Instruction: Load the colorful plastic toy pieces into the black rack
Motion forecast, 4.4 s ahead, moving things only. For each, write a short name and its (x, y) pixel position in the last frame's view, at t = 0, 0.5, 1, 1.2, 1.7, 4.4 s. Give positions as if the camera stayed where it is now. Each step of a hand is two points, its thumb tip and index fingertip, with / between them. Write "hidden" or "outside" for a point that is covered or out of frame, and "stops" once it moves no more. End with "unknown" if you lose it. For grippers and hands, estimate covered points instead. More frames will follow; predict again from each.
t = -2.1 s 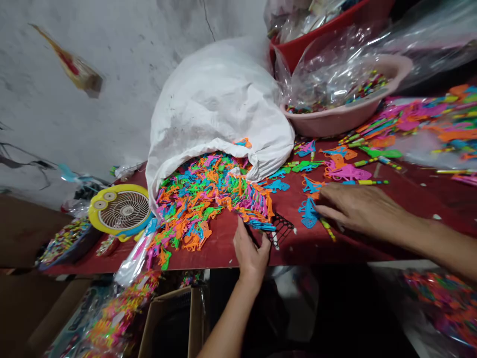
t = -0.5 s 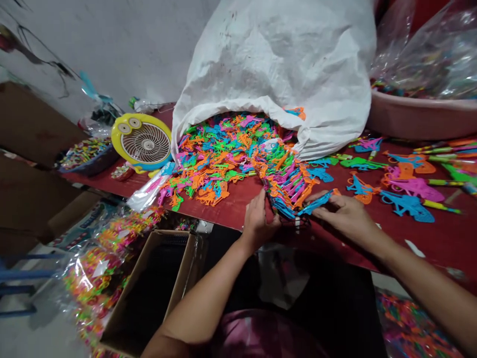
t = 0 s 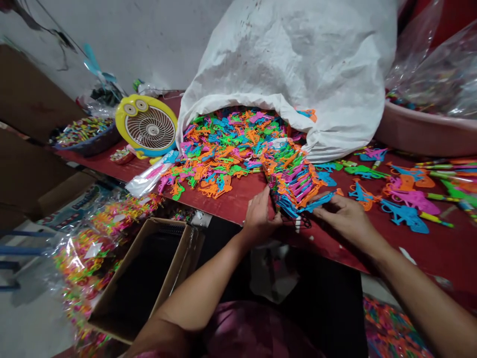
left hand: (279, 214)/(272, 185) (279, 213)/(271, 185) (279, 212)/(271, 185) (279, 212)/(271, 185) (279, 213)/(271, 185) (277, 212)/(277, 209)
right hand: (311, 208)/(310, 207) (313, 209)/(312, 205) (308, 210)/(312, 215) (306, 210)/(308, 211) (305, 209)/(310, 215) (449, 228)/(425, 219)

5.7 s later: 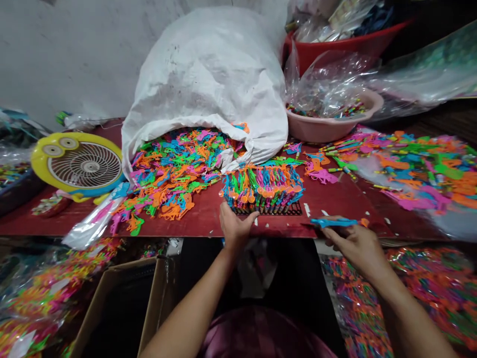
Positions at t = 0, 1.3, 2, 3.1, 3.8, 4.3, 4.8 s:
black rack filled with colorful toys: (262, 191) (268, 196) (263, 195) (262, 190) (263, 196) (244, 194) (241, 196)
blue plastic toy gun: (335, 223) (311, 204) (307, 196) (297, 200) hidden hidden hidden
left hand: (255, 211)/(233, 201) (254, 221)/(234, 208) (297, 195)/(303, 192) (309, 195)/(304, 197) (301, 237)/(307, 228) (278, 225)/(278, 213) (269, 228)/(274, 220)
right hand: (322, 226)/(322, 228) (297, 213)/(302, 224) (297, 208)/(298, 216) (295, 213)/(293, 212) (375, 202)/(367, 198) (388, 200)/(388, 198) (426, 177)/(432, 179)

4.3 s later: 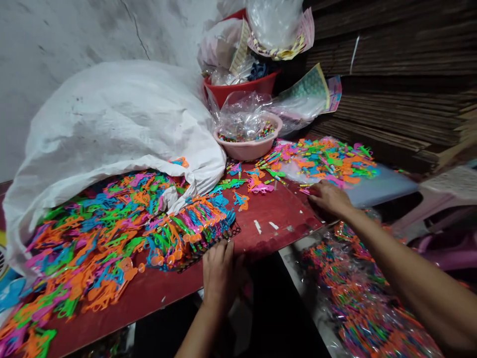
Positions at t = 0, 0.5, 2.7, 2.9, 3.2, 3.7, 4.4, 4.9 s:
black rack filled with colorful toys: (194, 234) (189, 239) (188, 228) (194, 223) (195, 222) (194, 219) (196, 220) (186, 223)
pink and green toy gun pair: hidden hidden (227, 232) (235, 243) (228, 237) (215, 252) (206, 250) (207, 245)
left hand: (236, 253)/(233, 240) (226, 262)/(230, 250) (192, 260)/(192, 250) (193, 257)/(194, 241) (189, 272)/(181, 249) (189, 275)/(188, 255) (189, 275)/(189, 255) (192, 264)/(188, 257)
right hand: (310, 194)/(311, 192) (324, 169)/(328, 169) (226, 242)/(231, 243) (228, 248)/(225, 253) (217, 251)/(222, 251) (207, 264)/(211, 261) (202, 259)/(214, 261) (206, 256)/(212, 257)

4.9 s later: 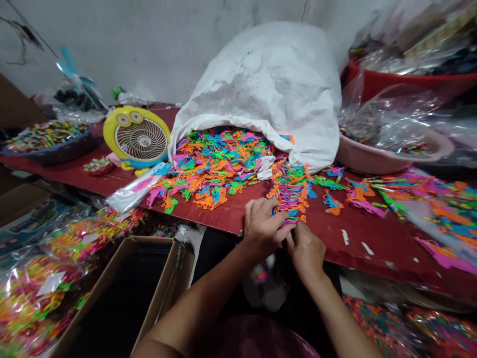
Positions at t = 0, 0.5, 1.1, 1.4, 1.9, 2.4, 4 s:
black rack filled with colorful toys: (289, 192) (287, 191) (285, 191) (285, 189) (285, 189) (279, 195) (323, 211)
left hand: (292, 226)/(287, 218) (289, 219)/(282, 221) (295, 215)/(291, 214) (300, 215)/(295, 215) (299, 217)/(297, 215) (271, 216)/(268, 209) (300, 213)/(287, 183)
right hand: (288, 227)/(290, 232) (286, 227)/(285, 234) (295, 228)/(290, 228) (287, 224)/(286, 230) (289, 227)/(284, 228) (380, 216)/(373, 210) (366, 251)/(365, 250)

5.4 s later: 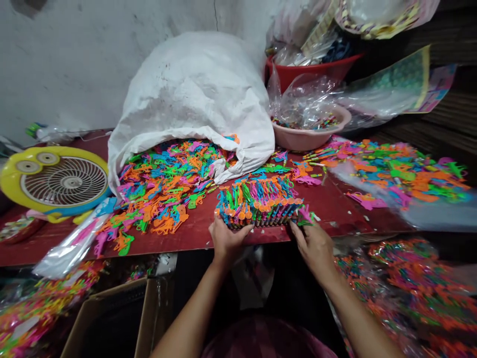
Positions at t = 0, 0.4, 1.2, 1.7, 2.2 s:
left hand: (251, 225)/(227, 211) (241, 230)/(221, 208) (312, 203)/(304, 205) (308, 203)/(298, 208) (307, 247)/(312, 234)

